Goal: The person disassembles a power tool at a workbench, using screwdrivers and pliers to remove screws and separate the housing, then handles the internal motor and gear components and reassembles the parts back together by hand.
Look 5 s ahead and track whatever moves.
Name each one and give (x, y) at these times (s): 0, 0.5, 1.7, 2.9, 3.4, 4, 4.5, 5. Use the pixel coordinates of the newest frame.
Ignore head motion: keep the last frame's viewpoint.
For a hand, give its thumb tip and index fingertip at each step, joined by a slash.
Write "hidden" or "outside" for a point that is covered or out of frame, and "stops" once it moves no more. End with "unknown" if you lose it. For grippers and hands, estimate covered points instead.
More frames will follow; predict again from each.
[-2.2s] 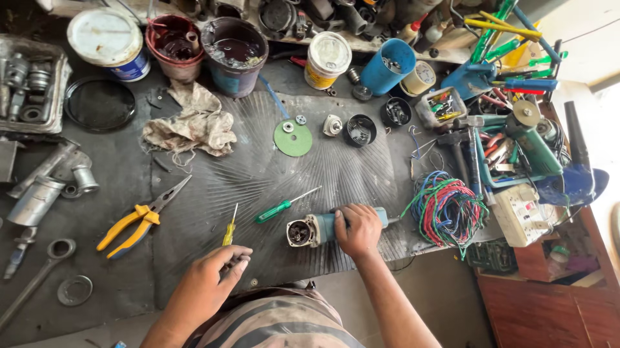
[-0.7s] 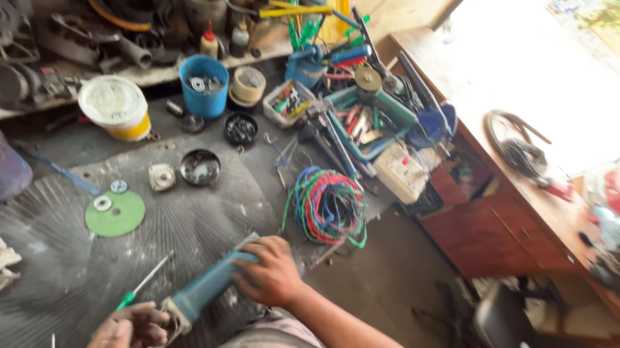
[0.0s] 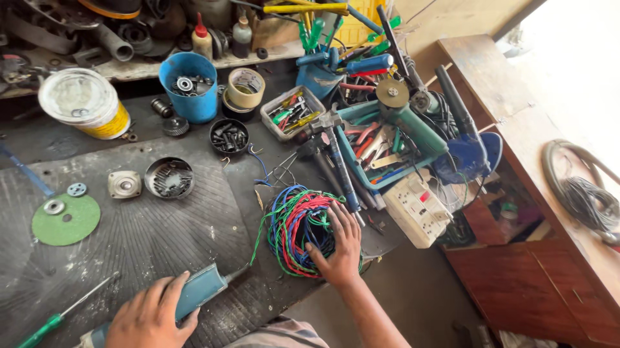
teal angle grinder body: (170, 304) (163, 311) (133, 338) (105, 347) (131, 320) (126, 317) stops
silver metal gear housing: (89, 341) outside outside outside outside outside outside outside
green-handled screwdriver: (58, 317) (58, 317) (64, 301) outside outside outside outside outside
left hand: (193, 310)/(185, 267) (192, 312)/(181, 269) (12, 336)/outside outside outside outside outside outside
right hand: (308, 243)/(330, 208) (310, 235)/(329, 203) outside/(139, 336) outside outside/(90, 328) outside/(61, 341) outside/(58, 339) outside/(55, 343)

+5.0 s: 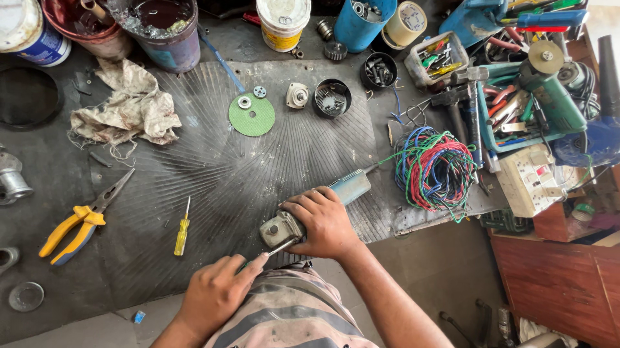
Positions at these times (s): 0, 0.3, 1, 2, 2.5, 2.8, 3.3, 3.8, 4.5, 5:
green-handled screwdriver: (262, 259) (262, 264) (256, 262) (256, 267) (255, 263) (264, 257) (267, 251) stops
left hand: (253, 278)/(263, 254) (262, 266)/(265, 257) (253, 264)/(247, 263) (268, 268)/(257, 262) (270, 262)/(255, 259) (270, 258)/(259, 261) (270, 257)/(256, 255) (271, 256)/(257, 247) (271, 254)/(261, 252) (272, 253)/(260, 252)
right hand: (287, 246)/(284, 205) (288, 245)/(284, 207) (286, 245)/(285, 204) (281, 257)/(273, 245) (283, 251)/(277, 240) (300, 247)/(303, 233) (296, 245)/(300, 234) (296, 246)/(299, 237) stops

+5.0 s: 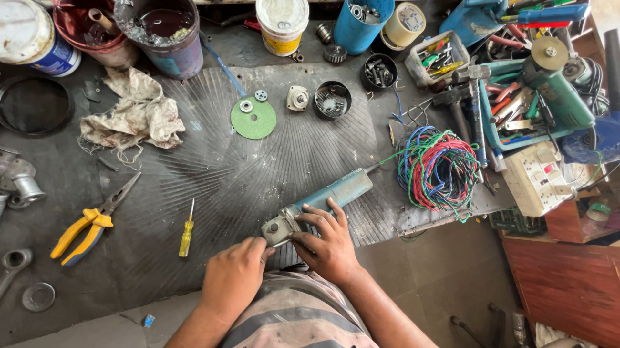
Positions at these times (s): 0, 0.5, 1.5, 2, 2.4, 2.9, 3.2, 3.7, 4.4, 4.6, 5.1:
green-handled screwdriver: (269, 248) (223, 251) (243, 225) (241, 233) (246, 229) (245, 236) (244, 233) (240, 244) (233, 249) (234, 249) (236, 253)
left hand: (271, 252)/(260, 251) (237, 239)/(242, 223) (249, 252)/(256, 230) (246, 253)/(254, 230) (243, 251)/(258, 226) (245, 239)/(251, 238) (244, 236)/(240, 242) (231, 234)/(230, 231) (218, 255)/(211, 239) (219, 255)/(201, 229) (232, 253)/(221, 235)
right hand: (294, 244)/(293, 236) (291, 230)/(288, 225) (276, 226)/(284, 183) (278, 229)/(283, 188) (278, 228)/(284, 186) (282, 226)/(286, 199) (280, 228)/(282, 204) (259, 239)/(252, 233) (258, 242)/(257, 233) (255, 240)/(260, 234) (253, 248)/(261, 234)

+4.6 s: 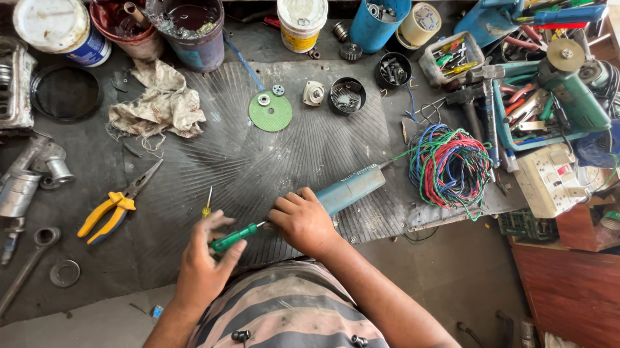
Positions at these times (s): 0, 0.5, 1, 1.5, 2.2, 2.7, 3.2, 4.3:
teal angle grinder body: (341, 193) (342, 194) (343, 191) (347, 188) (345, 188) (355, 183) (356, 190) (372, 187)
silver metal gear housing: hidden hidden (287, 222) (292, 220) (296, 214) (303, 213) (268, 215) (265, 171)
green-handled screwdriver: (254, 227) (256, 232) (255, 227) (269, 214) (260, 196) (269, 206) stops
motor armature with fan and gear: hidden hidden hidden hidden hidden hidden (314, 216) (343, 208)
left hand: (235, 238)/(219, 213) (247, 237)/(237, 219) (264, 230)/(252, 219) (274, 219)/(265, 212) (259, 193)/(250, 195) (329, 233)/(307, 188) (293, 230)/(274, 189) (340, 220)/(337, 201)
right hand: (269, 226)/(274, 221) (267, 233)/(275, 220) (280, 231)/(277, 201) (303, 218)/(304, 202) (332, 135)/(332, 128) (343, 209)/(334, 169) (344, 220)/(324, 189) (363, 216)/(349, 182)

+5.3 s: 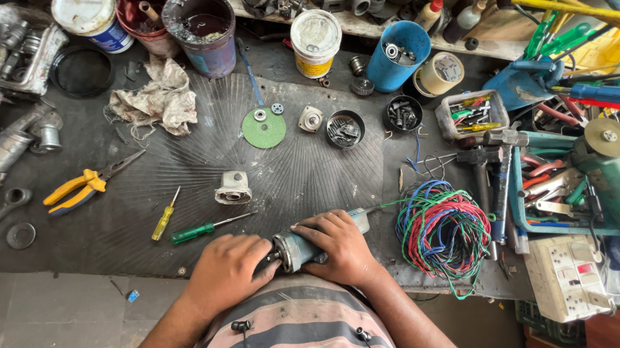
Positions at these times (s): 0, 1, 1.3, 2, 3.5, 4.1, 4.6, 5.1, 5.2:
small yellow screwdriver: (167, 215) (167, 215) (167, 215) (167, 215) (164, 205) (236, 262) (233, 262) (244, 260) (250, 257)
motor armature with fan and gear: (279, 252) (258, 256) (239, 245) (230, 238) (284, 262) (281, 255) (276, 256) (284, 254) (290, 252)
left hand: (277, 266)/(264, 250) (236, 268)/(231, 253) (207, 261)/(202, 245) (205, 256)/(204, 235) (163, 223)/(160, 199) (229, 281)/(241, 254) (226, 277)/(241, 254) (237, 275)/(250, 249) (241, 278)/(257, 248)
right hand: (308, 266)/(294, 228) (301, 270)/(289, 229) (302, 257)/(299, 217) (237, 280)/(220, 254) (296, 280)/(286, 233) (276, 280)/(281, 225) (273, 278)/(275, 230) (282, 274)/(284, 228) (291, 269)/(291, 224)

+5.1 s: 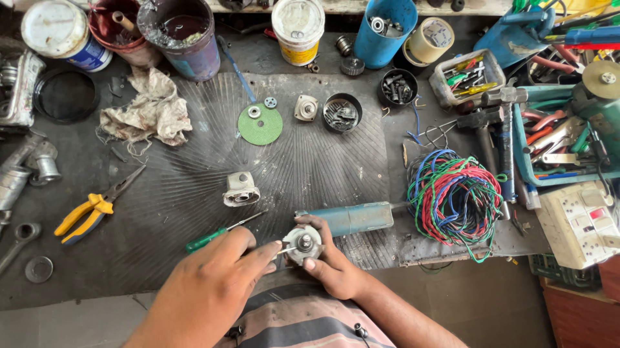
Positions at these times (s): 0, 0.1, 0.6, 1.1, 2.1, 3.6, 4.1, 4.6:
small yellow screwdriver: (265, 256) (271, 252) (270, 257) (275, 270) (277, 277) (281, 240) (270, 231) (226, 176)
motor armature with fan and gear: (303, 245) (309, 242) (302, 244) (296, 245) (289, 250) (300, 250) (301, 249) (323, 227)
left hand: (262, 272)/(270, 245) (266, 274)/(278, 243) (255, 272)/(277, 248) (283, 267)/(277, 249) (279, 261)/(271, 251) (283, 253)/(285, 232) (284, 241)/(291, 237) (242, 181)/(234, 169)
right hand: (305, 264)/(299, 219) (313, 258)/(304, 214) (306, 263)/(297, 219) (291, 265)/(293, 212) (284, 278)/(282, 212) (307, 272)/(303, 206) (317, 272)/(308, 222) (323, 247)/(328, 209)

